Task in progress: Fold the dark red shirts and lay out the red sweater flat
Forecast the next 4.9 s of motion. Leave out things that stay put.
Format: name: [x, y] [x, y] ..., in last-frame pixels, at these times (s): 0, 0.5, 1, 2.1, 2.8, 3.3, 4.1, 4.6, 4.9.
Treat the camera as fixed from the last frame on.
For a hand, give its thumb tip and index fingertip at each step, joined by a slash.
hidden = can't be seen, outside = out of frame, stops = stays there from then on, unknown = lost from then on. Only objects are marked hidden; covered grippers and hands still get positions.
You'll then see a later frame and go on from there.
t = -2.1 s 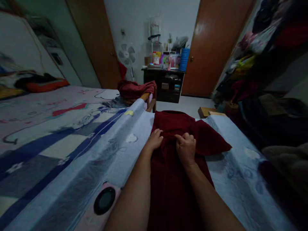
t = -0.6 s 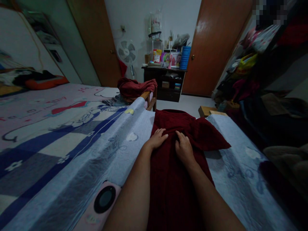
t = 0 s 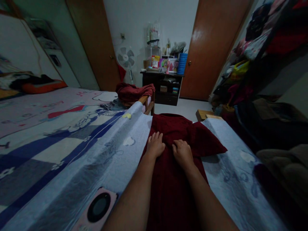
dark red long-sleeved shirt: [171, 168] [177, 166] [179, 166] [179, 166] [179, 166] [175, 165] [170, 164] stops
left hand: [162, 143]/[162, 134] [164, 141]/[163, 133] [164, 141]/[163, 134] [164, 139]/[163, 133] [166, 139]/[163, 132] [166, 139]/[165, 133] [165, 133]/[163, 128] [161, 124]/[162, 123] [161, 125]/[164, 121]
right hand: [174, 144]/[172, 142] [212, 136]/[215, 131] [219, 137]/[216, 140] [223, 142]/[225, 138] [240, 145]/[241, 139] [179, 143]/[177, 136] [178, 149]/[177, 139] stops

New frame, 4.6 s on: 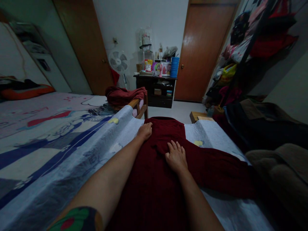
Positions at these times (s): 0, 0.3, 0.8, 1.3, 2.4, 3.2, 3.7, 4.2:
left hand: [151, 128]/[153, 126] [152, 128]/[155, 125] [155, 129]/[155, 125] [155, 129]/[155, 124] [155, 126]/[153, 121] [154, 134]/[155, 129] [154, 149]/[151, 141] [153, 132]/[154, 129]

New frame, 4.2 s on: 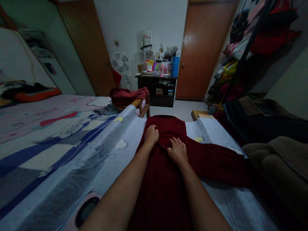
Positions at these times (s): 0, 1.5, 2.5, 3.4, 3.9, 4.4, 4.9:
dark red long-sleeved shirt: [166, 167] hidden [171, 163] [166, 167] [166, 163] stops

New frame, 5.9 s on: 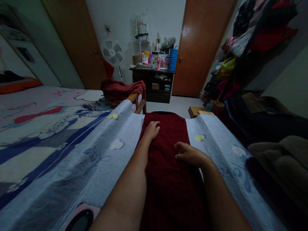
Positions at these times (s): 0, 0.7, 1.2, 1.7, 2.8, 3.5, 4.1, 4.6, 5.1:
dark red long-sleeved shirt: [170, 166] [170, 165] [170, 164] [170, 165] [170, 166] [170, 166] [170, 169] [167, 174] [166, 190]
left hand: [158, 127]/[161, 123] [158, 127]/[157, 120] [156, 133]/[160, 122] [157, 134]/[160, 123] [162, 129]/[159, 119] [164, 132]/[163, 125] [165, 133]/[162, 125] [165, 140]/[163, 131] [168, 163]/[165, 145]
right hand: [177, 158]/[174, 151] [178, 160]/[180, 159] [178, 158]/[180, 158] [178, 158]/[180, 159] [179, 161]/[180, 160] [179, 161]/[180, 161] [178, 162]/[179, 161] [175, 161]/[178, 160] [179, 167]/[181, 170]

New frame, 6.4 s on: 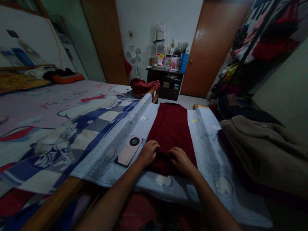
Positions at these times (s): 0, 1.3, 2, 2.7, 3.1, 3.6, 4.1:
dark red long-sleeved shirt: [172, 137] [171, 135] [171, 136] [170, 131] [171, 130] stops
left hand: [155, 152]/[162, 149] [168, 138]/[170, 139] [170, 129]/[170, 124] [170, 130]/[166, 124] [170, 131]/[167, 124] [167, 126]/[167, 123] [167, 128]/[166, 123]
right hand: [173, 160]/[167, 153] [169, 137]/[171, 130] [173, 132]/[172, 126] [164, 117]/[165, 114] [163, 114]/[165, 111] [165, 110]/[164, 110] [169, 107]/[166, 106]

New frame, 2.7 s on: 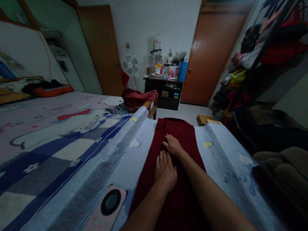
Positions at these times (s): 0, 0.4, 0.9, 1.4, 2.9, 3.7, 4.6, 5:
left hand: [173, 166]/[168, 153] [174, 167]/[168, 153] [169, 159]/[169, 153] [169, 162]/[168, 153] stops
right hand: [163, 142]/[165, 136] [162, 136]/[165, 130] [165, 131]/[164, 129] [170, 125]/[166, 123] [158, 135]/[159, 128] [156, 131]/[157, 126] [163, 139]/[165, 132] [170, 134]/[171, 129]

